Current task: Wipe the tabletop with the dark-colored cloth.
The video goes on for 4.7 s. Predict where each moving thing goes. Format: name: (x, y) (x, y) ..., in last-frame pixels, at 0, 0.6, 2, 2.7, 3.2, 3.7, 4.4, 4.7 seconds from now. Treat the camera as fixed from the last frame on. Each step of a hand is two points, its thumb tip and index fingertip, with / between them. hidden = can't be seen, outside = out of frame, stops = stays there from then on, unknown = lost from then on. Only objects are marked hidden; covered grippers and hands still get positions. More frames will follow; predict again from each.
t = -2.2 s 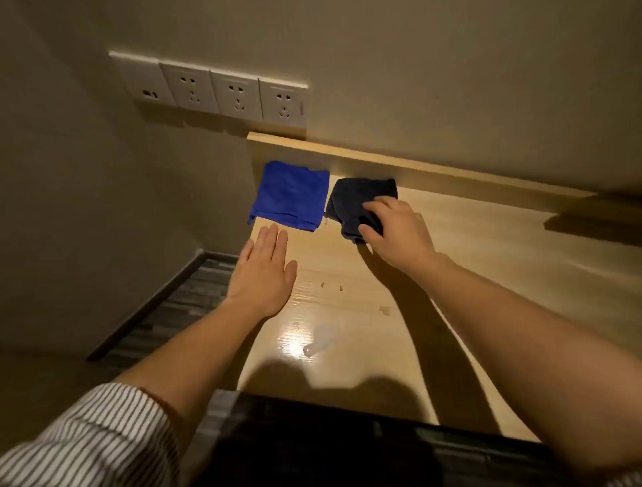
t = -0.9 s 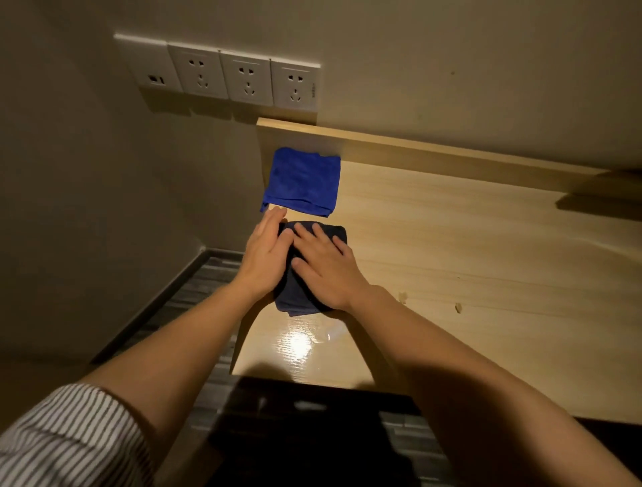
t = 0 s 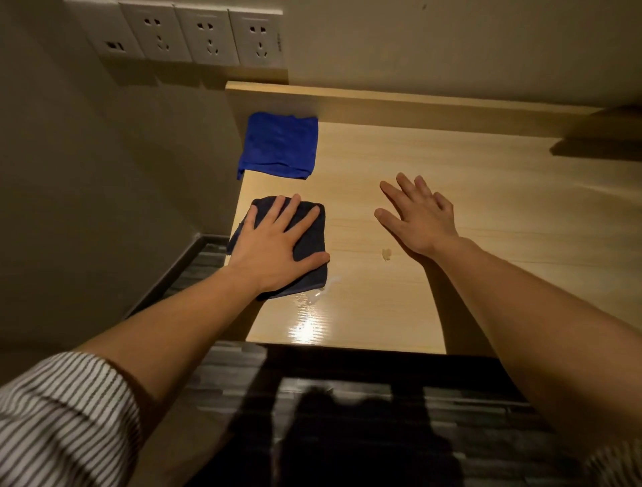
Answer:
dark navy cloth: (285, 245) (275, 301) (344, 191) (339, 212) (335, 276) (327, 318) (386, 137) (382, 143)
left hand: (325, 250)/(315, 203) (305, 300)/(303, 264) (297, 216)/(286, 188) (293, 219)/(282, 190) (293, 219)/(281, 190) (308, 223)/(298, 191) (336, 230)/(318, 197) (336, 230)/(318, 197)
right hand: (380, 208)/(386, 183) (380, 211)/(385, 184) (385, 180)/(387, 165) (316, 220)/(322, 190) (317, 283)/(315, 251) (313, 339)/(313, 309) (381, 120)/(382, 124) (371, 141)/(358, 132)

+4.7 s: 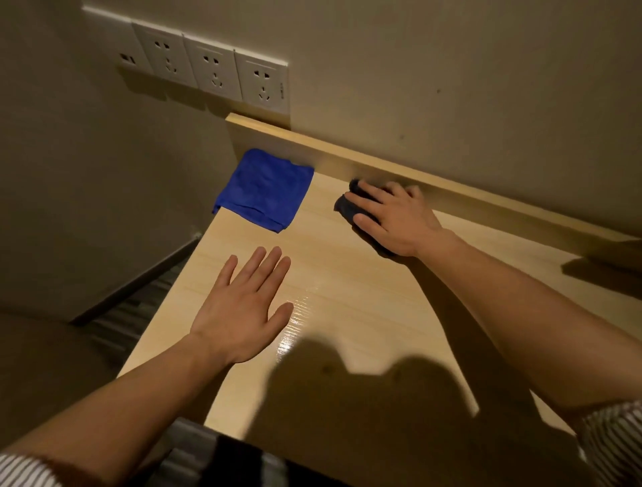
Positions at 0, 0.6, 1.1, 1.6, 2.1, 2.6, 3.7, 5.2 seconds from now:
dark navy cloth: (369, 214) (357, 279) (320, 384) (284, 443) (354, 404) (425, 238) (408, 400) (503, 260)
left hand: (289, 300)/(284, 256) (289, 294)/(284, 252) (288, 300)/(284, 255) (287, 301)/(283, 256) (333, 303)/(328, 260) (340, 305)/(332, 262) (342, 304)/(333, 261) (414, 330)/(400, 280)
right hand: (356, 212)/(350, 194) (343, 290)/(327, 264) (307, 397)/(294, 355) (282, 455)/(272, 425) (361, 374)/(345, 361) (422, 227)/(413, 217) (388, 413)/(373, 370) (491, 264)/(474, 241)

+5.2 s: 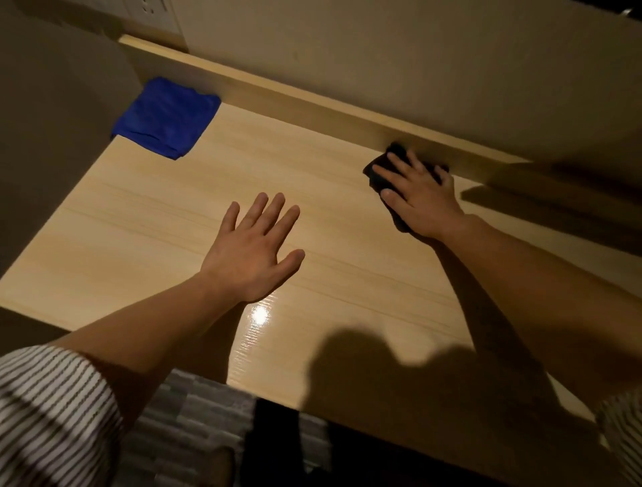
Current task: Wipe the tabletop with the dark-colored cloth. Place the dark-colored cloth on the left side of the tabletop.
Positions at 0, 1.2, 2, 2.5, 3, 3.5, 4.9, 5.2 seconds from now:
dark navy cloth: (400, 184) (330, 356) (443, 224) (450, 200) (444, 272) (424, 375) (249, 183) (237, 117)
left hand: (300, 247)/(294, 202) (302, 242)/(295, 203) (372, 253)/(365, 211) (370, 254)/(365, 213) (371, 254)/(365, 212) (366, 256)/(363, 219) (216, 148)/(239, 146) (196, 73)/(210, 88)
right hand: (386, 187)/(376, 168) (311, 389)/(300, 353) (450, 220)/(435, 203) (435, 211)/(424, 187) (439, 303)/(419, 273) (410, 417)/(397, 371) (276, 161)/(268, 160) (264, 97)/(265, 100)

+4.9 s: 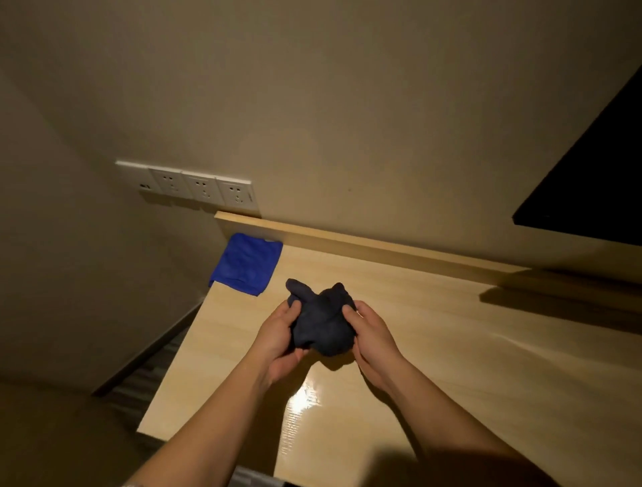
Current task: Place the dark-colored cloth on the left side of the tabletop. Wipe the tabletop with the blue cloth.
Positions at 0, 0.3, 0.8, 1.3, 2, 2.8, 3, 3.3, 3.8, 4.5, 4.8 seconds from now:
dark navy cloth: (322, 319) (302, 263) (298, 267) stops
bright blue cloth: (247, 263) (247, 263) (254, 262) (245, 280) (208, 362) (261, 326) (280, 304) (277, 313) (258, 377) (290, 443) (320, 319)
left hand: (301, 300)/(313, 293) (276, 242)/(281, 244) (265, 260)/(263, 237) (258, 290)/(258, 256) (216, 375)/(224, 340) (255, 323)/(265, 312) (296, 322)/(296, 292) (297, 339)/(294, 298) (274, 409)/(275, 359) (286, 467)/(297, 433) (331, 337)/(331, 311)
right hand: (342, 306)/(335, 303) (323, 252)/(321, 250) (293, 330)/(319, 304) (294, 329)/(321, 304) (289, 336)/(312, 305) (314, 368)/(331, 339) (316, 367)/(331, 337) (317, 367)/(331, 338) (317, 374)/(333, 343) (360, 398)/(374, 367) (361, 397)/(374, 366)

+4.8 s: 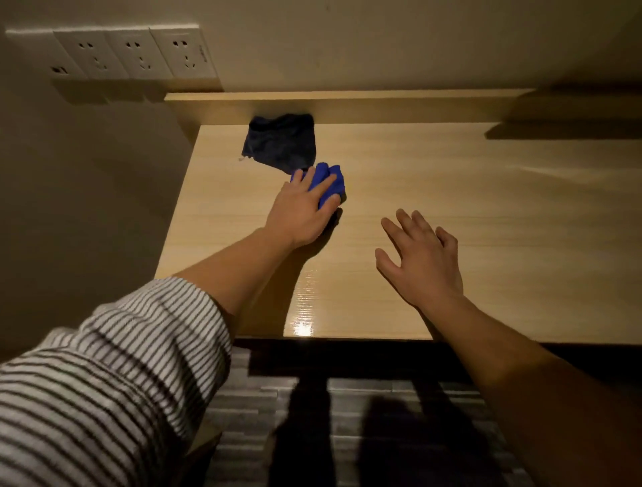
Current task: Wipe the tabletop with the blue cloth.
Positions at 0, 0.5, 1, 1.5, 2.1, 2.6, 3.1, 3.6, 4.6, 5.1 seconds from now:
bright blue cloth: (320, 189) (319, 214) (322, 284) (339, 250) (364, 140) (352, 151) (356, 169) (366, 259) (414, 161) (400, 144)
left hand: (337, 196)/(330, 175) (345, 230)/(333, 194) (342, 305)/(330, 262) (349, 251)/(345, 228) (386, 153)/(371, 121) (306, 210)/(291, 181) (306, 207)/(291, 178) (307, 208)/(291, 180) (359, 216)/(345, 186) (361, 215)/(346, 185)
right hand: (382, 249)/(388, 220) (382, 249)/(388, 220) (382, 249)/(388, 220) (381, 249)/(387, 220) (382, 251)/(386, 221) (333, 158)/(336, 138) (333, 179)/(335, 153) (343, 275)/(342, 238) (412, 155)/(411, 145) (390, 146)/(380, 130)

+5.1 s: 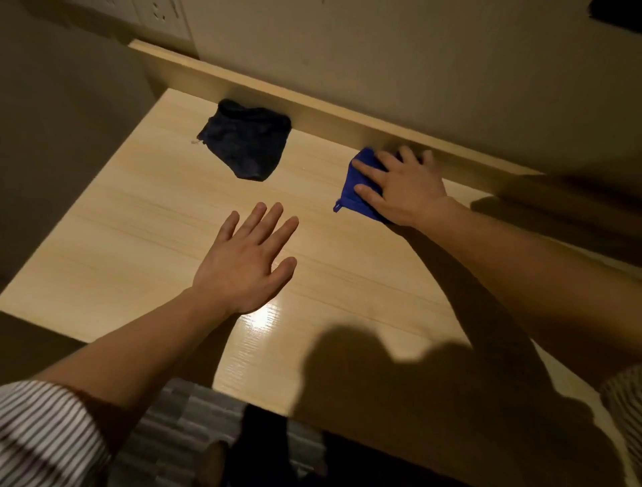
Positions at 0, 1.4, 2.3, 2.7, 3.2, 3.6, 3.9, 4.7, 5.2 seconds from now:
bright blue cloth: (372, 185) (317, 424) (429, 210) (414, 298) (389, 407) (405, 444) (490, 294) (478, 270) (459, 396)
left hand: (293, 253)/(292, 213) (346, 276)/(345, 233) (353, 278)/(349, 234) (354, 278)/(348, 233) (356, 281)/(354, 238) (404, 303)/(404, 258) stops
right hand: (359, 184)/(359, 160) (305, 428)/(304, 398) (405, 216)/(405, 188) (386, 309)/(384, 271) (361, 428)/(360, 375) (401, 451)/(389, 406) (481, 287)/(479, 265) (456, 280)/(453, 248) (432, 413)/(432, 363)

